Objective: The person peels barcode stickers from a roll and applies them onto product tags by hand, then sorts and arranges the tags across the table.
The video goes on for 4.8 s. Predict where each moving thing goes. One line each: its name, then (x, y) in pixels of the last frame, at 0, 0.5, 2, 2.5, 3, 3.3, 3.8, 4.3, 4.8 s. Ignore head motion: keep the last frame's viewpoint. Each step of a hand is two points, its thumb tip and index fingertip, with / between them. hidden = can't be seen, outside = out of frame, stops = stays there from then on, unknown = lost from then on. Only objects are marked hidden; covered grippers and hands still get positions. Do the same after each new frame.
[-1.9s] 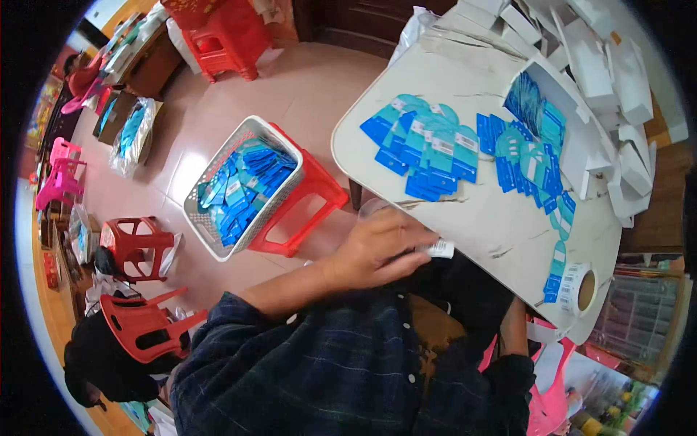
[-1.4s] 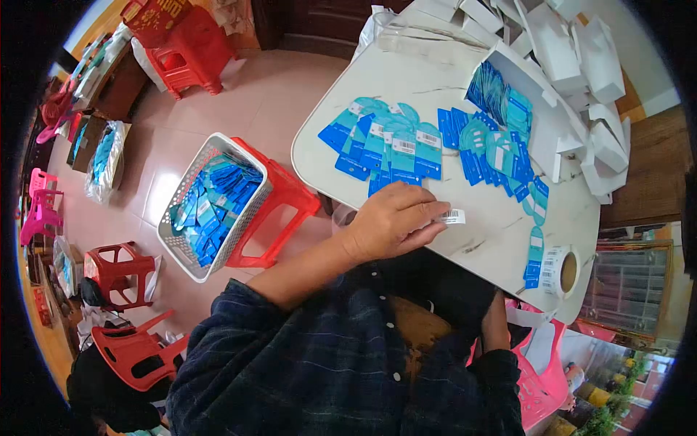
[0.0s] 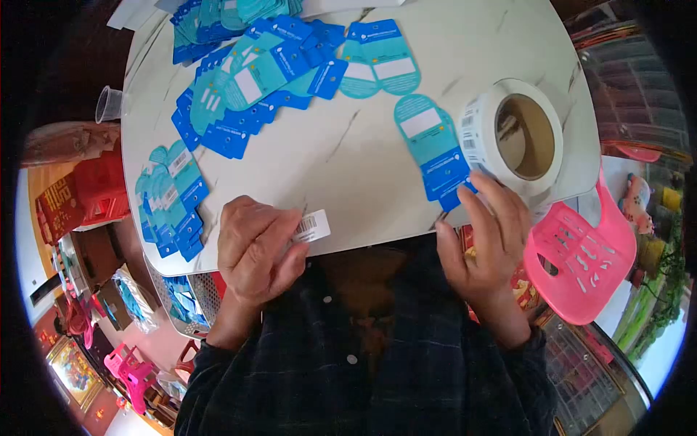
teal and blue product tag: (430, 144) (426, 140) (334, 181) (342, 187) (341, 187) (350, 173) (341, 185) (345, 182) (356, 186)
white barcode sticker: (310, 227) (298, 206) (291, 216) (293, 217) (296, 214) (296, 213) (296, 211) (291, 199) (274, 184)
left hand: (297, 242)/(291, 215) (293, 223)/(288, 195) (289, 233)/(272, 207) (292, 235)/(276, 206) (292, 232)/(281, 206) (291, 232)/(280, 205) (290, 228)/(280, 202) (289, 224)/(276, 195) (274, 209)/(263, 181)
right hand: (438, 234)/(452, 201) (420, 202)/(437, 159) (320, 240)/(324, 182) (324, 232)/(331, 182) (323, 225)/(336, 168) (331, 206)/(339, 151) (335, 210)/(323, 166) (339, 205)/(334, 161) (357, 213)/(365, 164)

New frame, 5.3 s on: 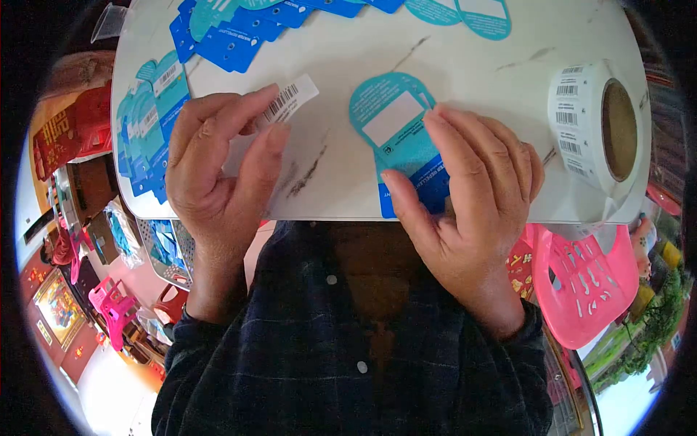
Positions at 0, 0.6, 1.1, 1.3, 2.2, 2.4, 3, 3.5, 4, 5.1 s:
teal and blue product tag: (401, 136) (364, 166) (315, 178) (315, 181) (332, 167) (329, 166) (330, 164) (328, 166) (318, 169) (263, 229)
teal and blue product tag: hidden hidden (419, 123) (413, 130) (435, 95) stops
teal and blue product tag: (399, 163) (411, 112) hidden hidden hidden hidden hidden hidden hidden hidden
white barcode sticker: (286, 101) (276, 125) (292, 168) (292, 163) (311, 137) (313, 137) (318, 135) (315, 137) (315, 139) (313, 170)
left hand: (276, 135)/(272, 94) (273, 158)/(257, 120) (285, 194)/(272, 164) (289, 190)/(277, 158) (284, 159)/(292, 126) (288, 160)/(297, 126) (292, 160)/(303, 129) (288, 165)/(298, 128) (292, 194)/(293, 162) (305, 228)/(299, 202)
right hand: (404, 171)/(427, 115) (384, 181)/(401, 119) (352, 205)/(362, 161) (358, 209)/(362, 177) (385, 169)/(385, 144) (376, 176)/(378, 154) (363, 159)/(358, 143) (351, 152)/(342, 144) (350, 165)/(340, 148) (344, 215)/(324, 169)

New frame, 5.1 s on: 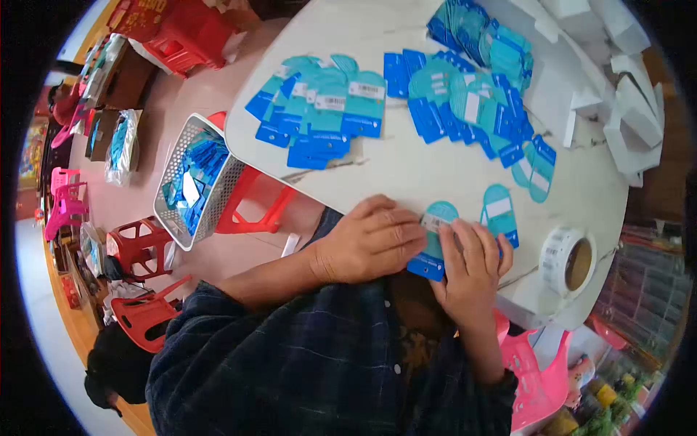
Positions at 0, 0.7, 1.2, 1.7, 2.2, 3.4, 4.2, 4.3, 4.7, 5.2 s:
teal and blue product tag: (435, 240) (406, 263) (395, 259) (392, 260) (352, 244) (335, 117) stops
white barcode sticker: (435, 223) (410, 246) (396, 243) (394, 253) (341, 238) hidden hidden hidden hidden hidden
white barcode sticker: hidden hidden hidden hidden hidden hidden (558, 315) (560, 313) (555, 317) (539, 311)
left hand: (406, 252)/(422, 236) (368, 233)/(392, 230) (369, 235)/(384, 232) (372, 248)/(384, 240) (314, 238)/(319, 228) (463, 276)/(488, 255) (492, 294)/(507, 292) (502, 304)/(517, 303) (531, 327)/(548, 323) (526, 322)/(540, 320)
right hand: (430, 256)/(441, 226) (416, 255)/(408, 256) (406, 256)/(400, 253) (427, 273)/(431, 257) (412, 267)/(403, 258) (536, 326)/(546, 315) (533, 335)/(545, 325) (530, 337)/(545, 326) (525, 340)/(539, 333) (510, 337)/(523, 327)

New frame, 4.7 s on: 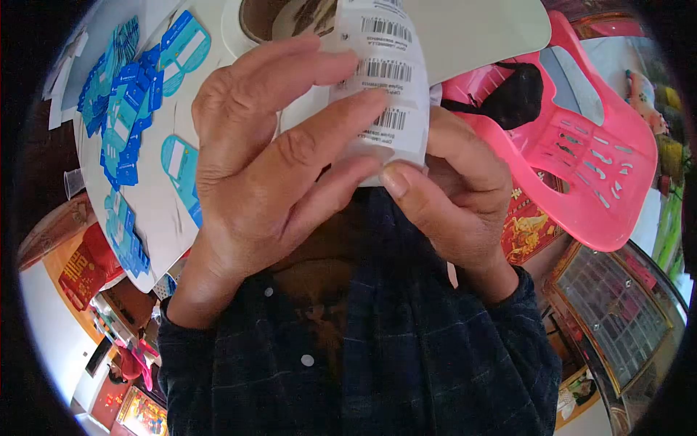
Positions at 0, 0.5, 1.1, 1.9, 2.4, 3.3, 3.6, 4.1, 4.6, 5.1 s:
white barcode sticker: (383, 123) (366, 135) (268, 198) (198, 255) (176, 168) (182, 159) stops
white barcode sticker: (383, 75) (372, 99) hidden hidden hidden hidden hidden hidden hidden hidden
left hand: (353, 154)/(369, 105) (330, 161)/(344, 126) (279, 216)/(276, 207) (203, 270)/(188, 243) (177, 193)/(164, 175) (181, 180)/(171, 163) (181, 180)/(172, 164) (180, 182)/(172, 163) (173, 197)/(162, 182) (181, 198)/(181, 178)
right hand: (384, 178)/(377, 145) (383, 189)/(362, 160) (311, 236)/(297, 197) (211, 263)/(186, 243) (207, 185)/(192, 167) (208, 185)/(193, 169) (208, 182)/(195, 170) (202, 177)/(201, 182) (205, 177)/(199, 177) (203, 180)/(199, 174)

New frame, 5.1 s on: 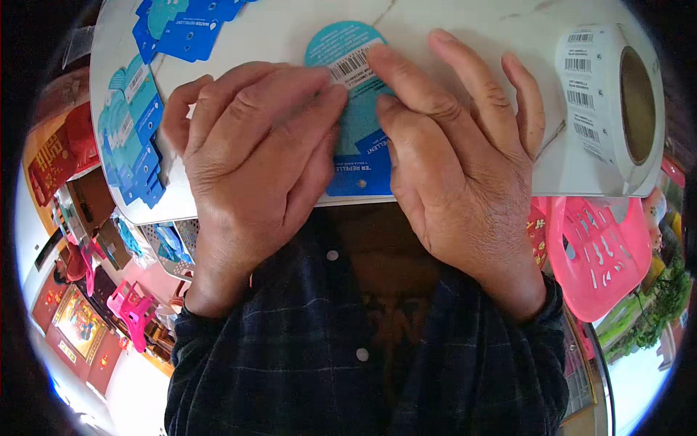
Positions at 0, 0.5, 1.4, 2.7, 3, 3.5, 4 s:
teal and blue product tag: (357, 87) (367, 92) (375, 86) (224, 244) (193, 249) (154, 232) (112, 209)
white barcode sticker: (351, 68) (349, 69) (347, 67) (205, 242) (170, 254) (145, 238) (92, 219)
left hand: (310, 128)/(337, 99) (308, 128)/(331, 97) (285, 128)/(283, 74) (179, 263)/(161, 196) (172, 255)/(155, 224) (148, 248)/(145, 239) (88, 236)/(83, 218)
right hand: (391, 131)/(392, 120) (400, 146)/(408, 90) (409, 148)/(426, 96) (215, 258)/(218, 238) (305, 204)/(288, 198) (409, 240)/(384, 239) (571, 238)/(558, 219)

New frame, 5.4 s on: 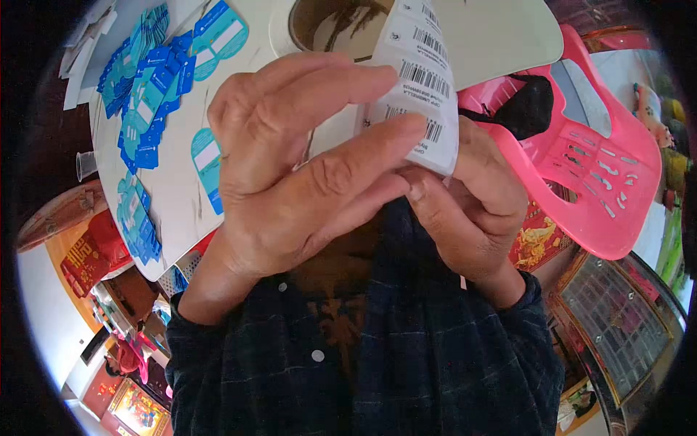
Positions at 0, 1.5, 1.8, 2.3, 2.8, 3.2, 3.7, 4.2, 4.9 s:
white barcode sticker: (412, 129) (275, 210) (234, 228) (208, 215) (207, 153) stops
left hand: (380, 171)/(396, 123) (271, 222)/(256, 198) (236, 266)/(222, 217) (210, 238)/(198, 207) (199, 176)/(193, 151) (208, 173)/(203, 148) (208, 172)/(205, 147) (203, 175)/(198, 146) (209, 188)/(207, 163)
right hand: (396, 185)/(393, 147) (289, 231)/(264, 200) (256, 254)/(226, 227) (235, 232)/(213, 195) (234, 182)/(222, 173) (234, 182)/(224, 175) (236, 182)/(225, 175) stops

